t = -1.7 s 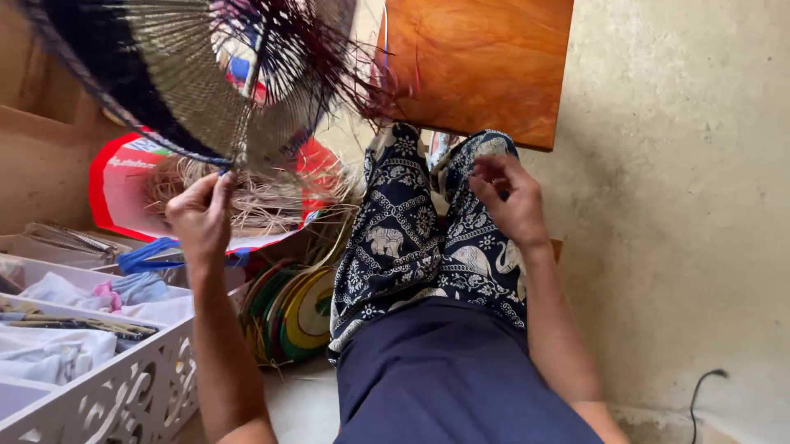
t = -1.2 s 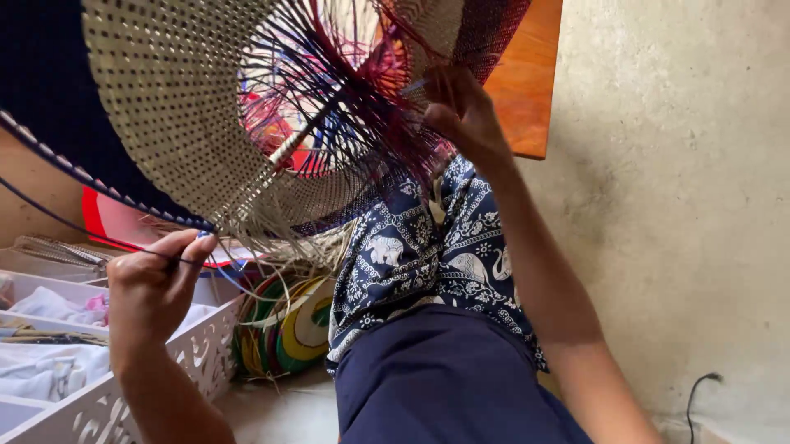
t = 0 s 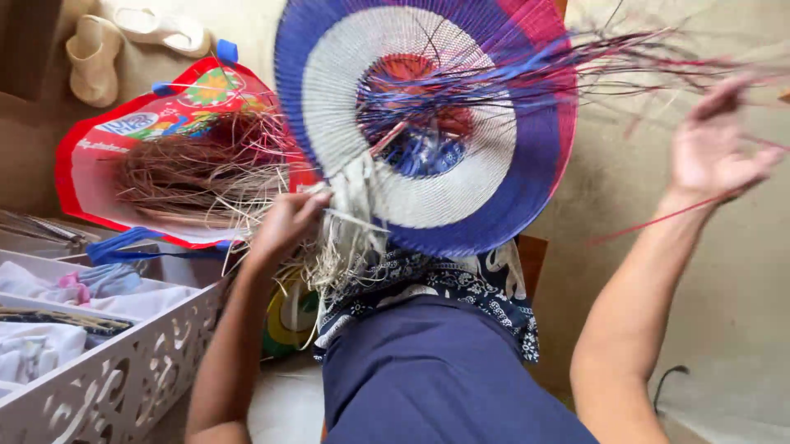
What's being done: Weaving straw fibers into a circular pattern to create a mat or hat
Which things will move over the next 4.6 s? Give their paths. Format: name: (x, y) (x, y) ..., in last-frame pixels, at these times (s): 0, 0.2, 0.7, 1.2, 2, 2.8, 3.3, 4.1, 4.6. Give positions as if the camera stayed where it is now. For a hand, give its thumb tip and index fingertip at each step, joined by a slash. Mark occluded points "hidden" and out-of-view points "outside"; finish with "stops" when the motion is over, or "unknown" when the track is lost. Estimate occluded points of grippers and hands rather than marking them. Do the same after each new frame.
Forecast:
round woven straw fan with blue, white and red rings: (422, 113) (432, 107) (433, 101) (427, 100) (434, 103) (432, 105) stops
left hand: (325, 198)/(324, 224) (366, 192)/(368, 206) (382, 192)/(389, 191) (384, 195)/(383, 185) (382, 202)/(384, 193) (224, 173)/(217, 162) (394, 142)/(383, 134) (393, 133)/(387, 135) (386, 106)/(389, 115)
right hand: (774, 144)/(738, 86) (652, 173)/(595, 132) (407, 204)/(401, 191) (419, 199)/(416, 204) (518, 236)/(487, 217) (434, 212)/(441, 213) (435, 213)/(441, 205) stops

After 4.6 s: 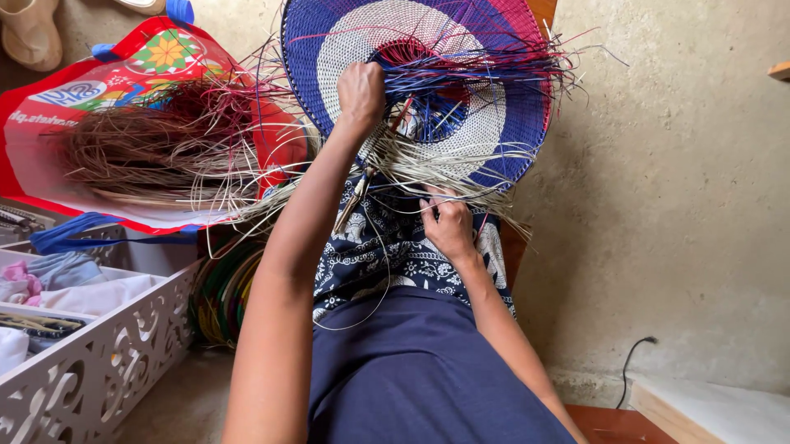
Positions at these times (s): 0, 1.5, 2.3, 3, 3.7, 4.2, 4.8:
round woven straw fan with blue, white and red rings: (417, 86) (415, 93) (410, 96) (410, 98) (408, 99) (402, 102) (406, 107)
left hand: (368, 77)/(372, 88) (382, 282)/(363, 284) (285, 201)/(282, 204) (388, 219)/(372, 203) (370, 224)/(370, 215) (366, 223)/(364, 215) (378, 226)/(380, 213)
right hand: (426, 203)/(428, 187) (436, 196)/(441, 187) (430, 197)/(433, 206) (428, 208)/(444, 193) (437, 206)/(441, 196) (414, 221)/(409, 226) (420, 232)/(410, 239)

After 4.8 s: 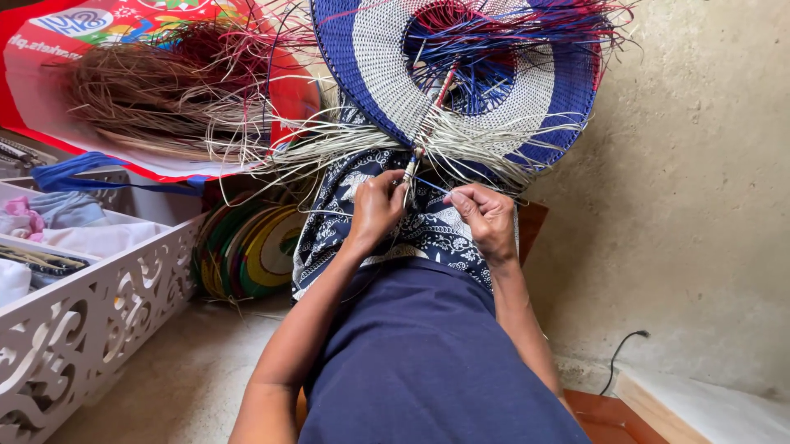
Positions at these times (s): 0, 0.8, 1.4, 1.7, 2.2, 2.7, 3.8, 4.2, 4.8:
left hand: (405, 188)/(409, 175) (443, 199)/(436, 192) (456, 176)/(459, 146) (464, 157)/(474, 157) (482, 118)/(477, 125) (606, 214)/(639, 129) (561, 92)/(532, 129) (607, 142)/(615, 99) (510, 90)/(507, 102)
right hand: (455, 195)/(444, 200) (458, 162)/(481, 125) (490, 188)/(492, 149) (588, 142)/(579, 109) (426, 169)/(466, 120) (456, 145)/(464, 125) (439, 150)/(462, 117) (478, 136)/(491, 115) (592, 138)/(595, 132)

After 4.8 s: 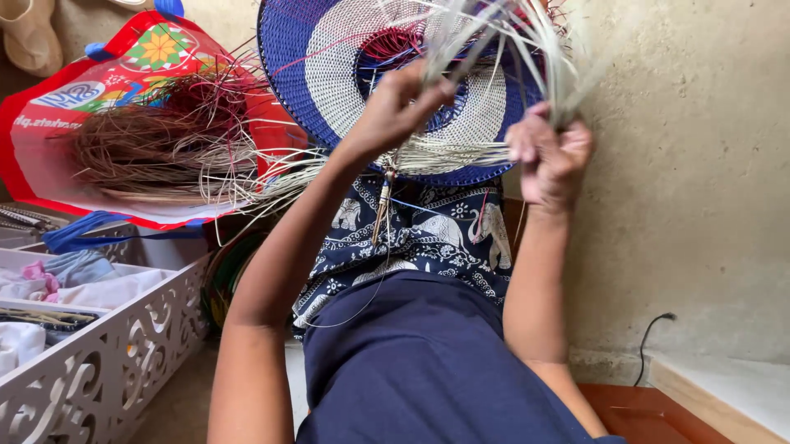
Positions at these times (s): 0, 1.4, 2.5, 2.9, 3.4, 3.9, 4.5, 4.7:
round woven straw fan with blue, white and red rings: (413, 76) (409, 82) (414, 67) (418, 64) (433, 67) (430, 57) stops
left hand: (447, 89)/(450, 100) (152, 127)/(89, 123) (386, 125)/(380, 116) (346, 128)/(335, 117) (344, 126)/(343, 123) (348, 120)/(348, 119) (349, 111)/(349, 111) (350, 118)/(350, 118)
right hand: (532, 120)/(533, 114) (620, 187)/(641, 186) (446, 137)/(452, 125) (542, 142)/(530, 139) (511, 156)/(504, 147) (467, 114)/(454, 107) (460, 146)/(450, 144) (441, 139)/(434, 138)

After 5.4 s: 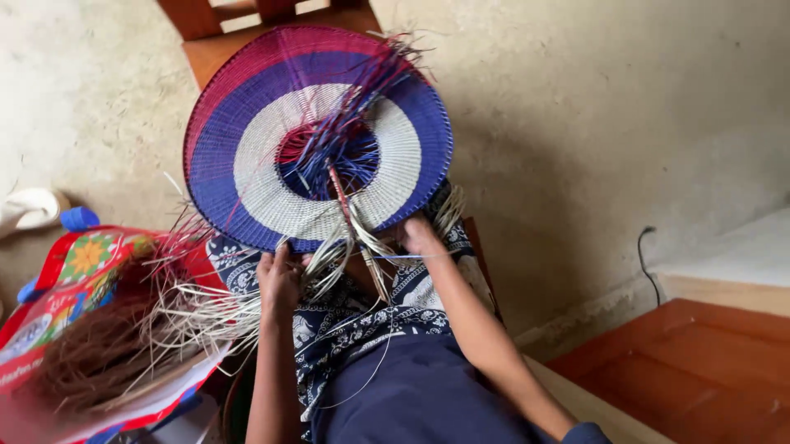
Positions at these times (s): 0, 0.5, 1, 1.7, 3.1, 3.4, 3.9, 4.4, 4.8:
round woven straw fan with blue, white and red rings: (323, 150) (326, 159) (325, 151) (320, 191) (342, 147) (340, 154) (327, 155) (342, 159) (338, 164)
left hand: (282, 245)/(282, 246) (292, 250)/(288, 246) (305, 288)/(287, 264) (290, 336)/(274, 315) (316, 314)/(316, 295) (304, 316)/(307, 301) (282, 274)/(260, 237) (362, 229)/(352, 227) (363, 231)/(352, 229)
right hand: (393, 233)/(397, 229) (400, 225)/(399, 223) (392, 227)/(390, 234) (419, 251)/(417, 260) (426, 241)/(426, 242) (437, 275)/(439, 263) (487, 248)/(489, 221) (375, 229)/(378, 223) (378, 219)/(380, 221)

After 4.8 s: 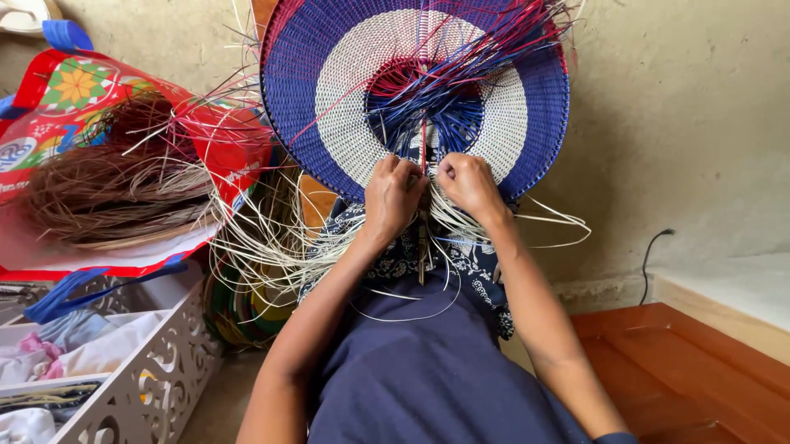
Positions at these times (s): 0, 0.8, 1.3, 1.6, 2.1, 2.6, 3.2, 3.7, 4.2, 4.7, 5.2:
left hand: (425, 181)/(414, 176) (425, 166)/(423, 165) (431, 177)/(423, 174) (395, 151)/(398, 151) (120, 104)/(58, 108) (413, 158)/(405, 158) (400, 146)/(394, 146) (405, 149)/(391, 157) (407, 163)/(400, 165) (400, 179)/(393, 175) (395, 182)/(388, 182)
right hand: (440, 171)/(441, 174) (483, 130)/(466, 128) (431, 153)/(422, 162) (437, 135)/(427, 130) (433, 171)/(428, 165) (424, 173)/(422, 171) (433, 175)/(432, 168) (697, 197)/(731, 210) (426, 182)/(422, 177) (429, 181)/(428, 184) (435, 183)/(435, 187)

